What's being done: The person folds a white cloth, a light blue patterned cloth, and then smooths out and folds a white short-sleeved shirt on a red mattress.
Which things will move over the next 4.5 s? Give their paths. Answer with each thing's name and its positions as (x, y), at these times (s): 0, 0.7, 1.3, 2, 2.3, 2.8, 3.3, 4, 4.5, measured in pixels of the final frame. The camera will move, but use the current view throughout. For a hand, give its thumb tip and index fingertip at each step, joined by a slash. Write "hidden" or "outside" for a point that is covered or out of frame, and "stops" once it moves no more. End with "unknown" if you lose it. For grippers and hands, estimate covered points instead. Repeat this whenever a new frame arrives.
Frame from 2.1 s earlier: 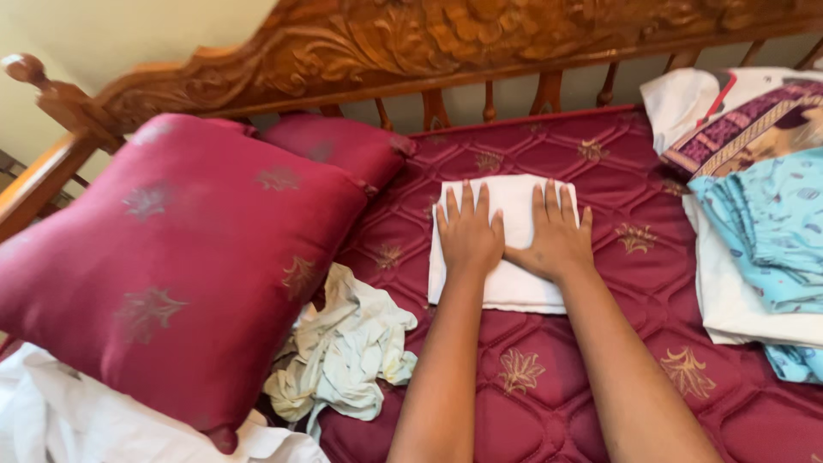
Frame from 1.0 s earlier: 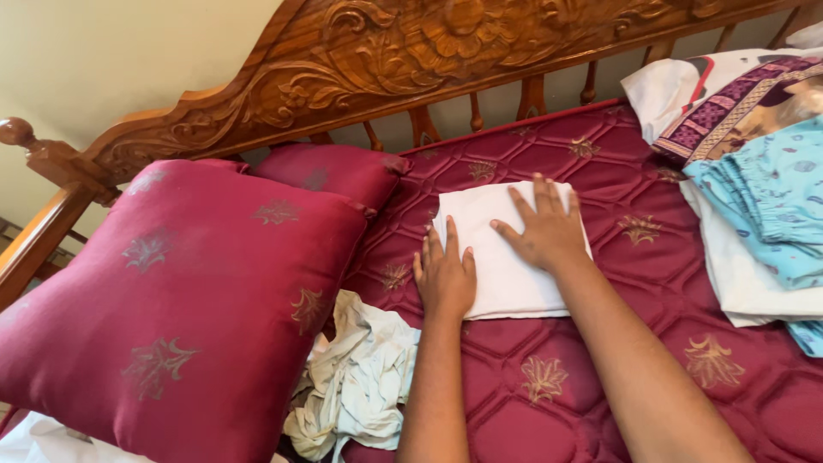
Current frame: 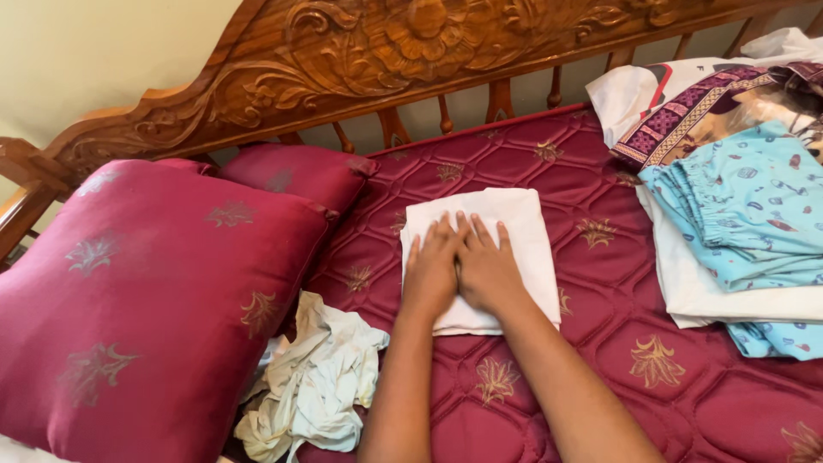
folded white cloth: (482, 260) (482, 260) (466, 253) (699, 174) stops
stained pale blue cloth: (312, 378) (312, 378) (312, 378) (312, 378) (312, 378) (312, 378) (453, 274) (481, 233) (492, 151)
left hand: (453, 254)/(467, 218) (445, 242)/(419, 209) (464, 261)/(422, 220) (451, 250)/(417, 220) (365, 245)/(366, 241) (389, 224)/(380, 221) (420, 278)/(381, 248) (394, 252)/(376, 247) (387, 226)/(363, 194)
right hand: (455, 253)/(457, 215) (483, 290)/(508, 207) (491, 231)/(484, 225) (604, 193)/(608, 186) (407, 300)/(402, 262) (416, 297)/(414, 273) (531, 214)/(537, 208) (574, 204)/(580, 211) (643, 156)/(644, 124)

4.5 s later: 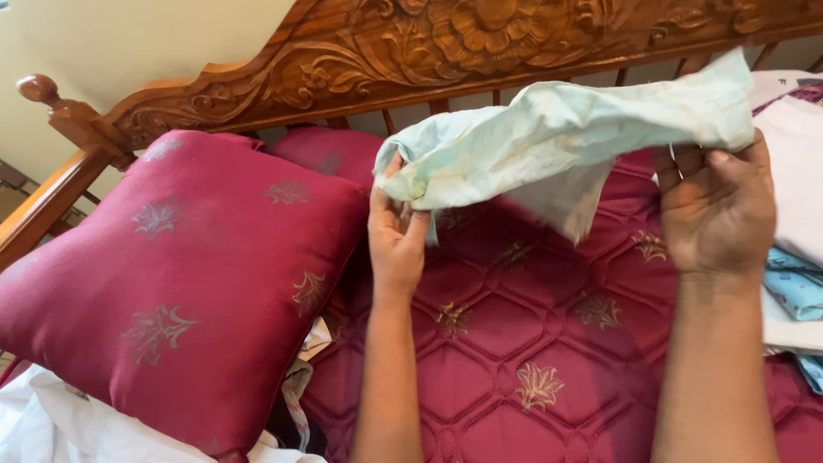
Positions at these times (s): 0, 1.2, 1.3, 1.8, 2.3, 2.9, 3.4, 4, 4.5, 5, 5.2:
stained pale blue cloth: (559, 139) (513, 252) stops
left hand: (430, 210)/(410, 175) (500, 281)/(486, 237) (496, 270)/(481, 234) (474, 266)/(427, 238) (484, 266)/(460, 235) (527, 274)/(508, 243) (441, 277)/(406, 251) (475, 284)/(449, 257) (467, 260)/(431, 227) (438, 262)/(407, 235) (461, 266)/(420, 233)
right hand: (709, 162)/(716, 129) (474, 254)/(491, 226) (480, 264)/(499, 236) (594, 276)/(633, 242) (515, 258)/(533, 228) (525, 265)/(527, 232) (524, 269)/(545, 234) (460, 327)/(472, 276) (574, 276)/(606, 238) (576, 275)/(616, 244) (556, 278)/(579, 237)

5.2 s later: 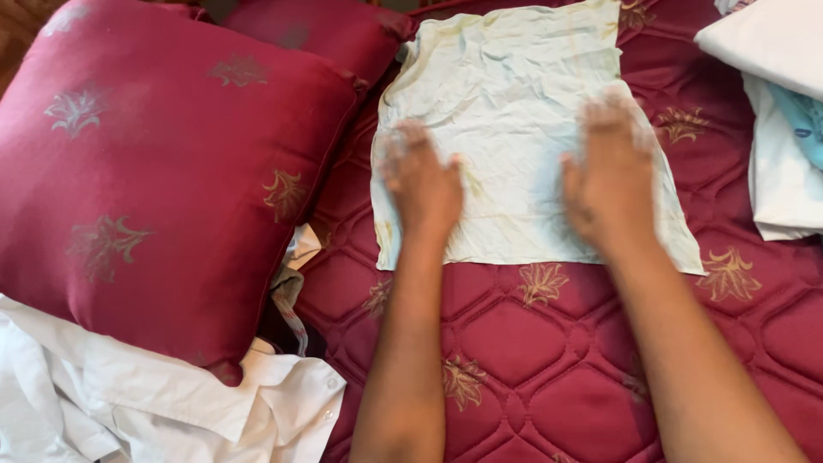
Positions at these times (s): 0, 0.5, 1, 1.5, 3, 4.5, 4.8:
stained pale blue cloth: (514, 139) (514, 139) (514, 139) (514, 139) (513, 131) (535, 187) (535, 187)
left hand: (457, 160)/(408, 125) (480, 160)/(450, 128) (460, 170)/(433, 135) (464, 147)/(451, 114) (468, 257)/(472, 245) (472, 114)/(409, 80) (465, 112)/(419, 75)
right hand: (566, 161)/(596, 109) (565, 159)/(602, 116) (516, 173)/(546, 124) (484, 172)/(488, 128) (611, 234)/(595, 217) (501, 116)/(525, 54) (516, 91)/(538, 30)

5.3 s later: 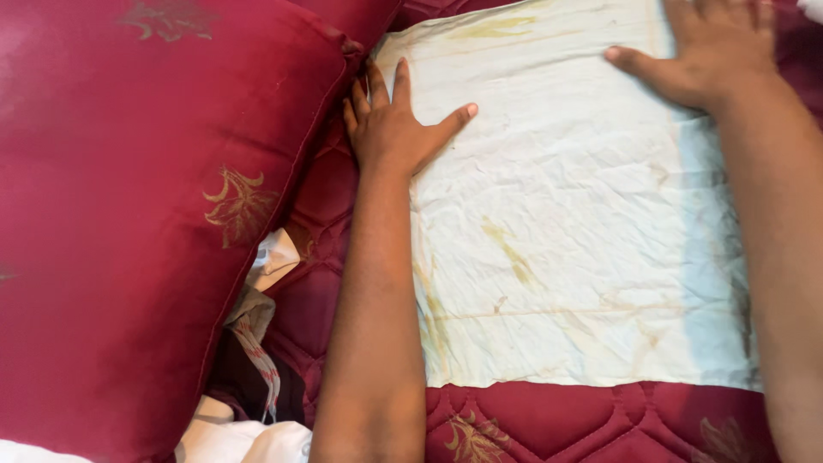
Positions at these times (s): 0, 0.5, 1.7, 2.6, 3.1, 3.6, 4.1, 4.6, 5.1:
stained pale blue cloth: (566, 193) (566, 193) (539, 164) (577, 162) (575, 182) (583, 162) (573, 131) (581, 133) (585, 134)
left hand: (477, 115)/(400, 56) (458, 119)/(415, 85) (617, 288)/(595, 238) (366, 204)/(376, 187) (391, 165)/(392, 188) (400, 152)/(403, 150) (437, 159)/(365, 70) (418, 211)/(376, 184) (400, 237)/(383, 229)
right hand: (607, 59)/outside (672, 122)/(730, 46) (623, 284)/(603, 246) (789, 158)/(762, 181) (719, 235)/(714, 225) (748, 128)/(741, 124) (734, 9)/outside (756, 148)/(783, 120) (733, 216)/(781, 219)

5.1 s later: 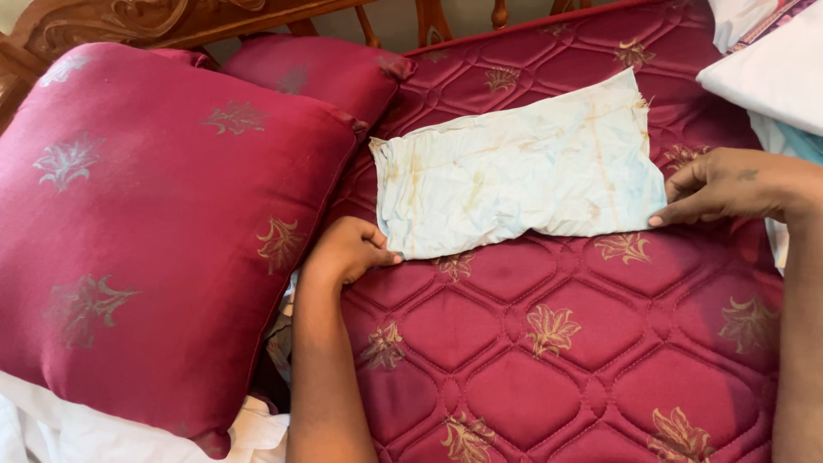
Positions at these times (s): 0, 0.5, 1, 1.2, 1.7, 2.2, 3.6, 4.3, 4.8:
stained pale blue cloth: (518, 170) (529, 190) (524, 177) stops
left hand: (398, 261)/(385, 257) (386, 274)/(363, 267) (413, 200)/(408, 173) (411, 199)/(397, 160) (399, 212)/(377, 180) (393, 185)/(386, 160) (468, 181)/(447, 140) (469, 183)/(441, 139) (440, 218)/(396, 184)
right hand: (648, 224)/(684, 223) (689, 223)/(702, 201) (540, 193)/(550, 140) (538, 196)/(550, 141) (620, 151)/(630, 117) (618, 160)/(622, 112) (519, 154)/(532, 107) (580, 142)/(610, 98) (557, 195)/(592, 153)

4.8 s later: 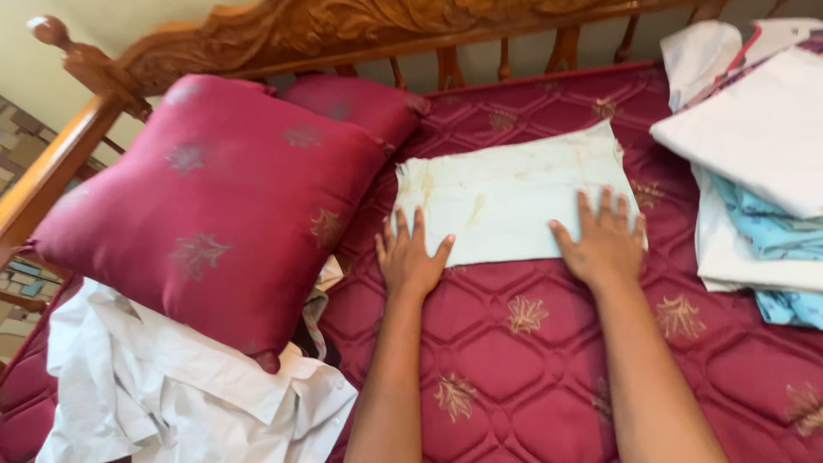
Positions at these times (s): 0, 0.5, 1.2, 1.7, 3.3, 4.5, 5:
stained pale blue cloth: (512, 202) (512, 202) (512, 202) (523, 208) (516, 256) (516, 256) (521, 214)
left hand: (450, 237)/(414, 205) (492, 241)/(479, 202) (503, 278)/(482, 215) (426, 247)/(432, 232) (471, 243)/(475, 212) (491, 278)/(499, 254) (392, 216)/(394, 213)
right hand: (551, 223)/(583, 190) (498, 232)/(509, 195) (514, 242)/(526, 204) (520, 284)/(519, 233) (536, 224)/(540, 198) (518, 304)/(520, 258) (662, 207)/(662, 199)

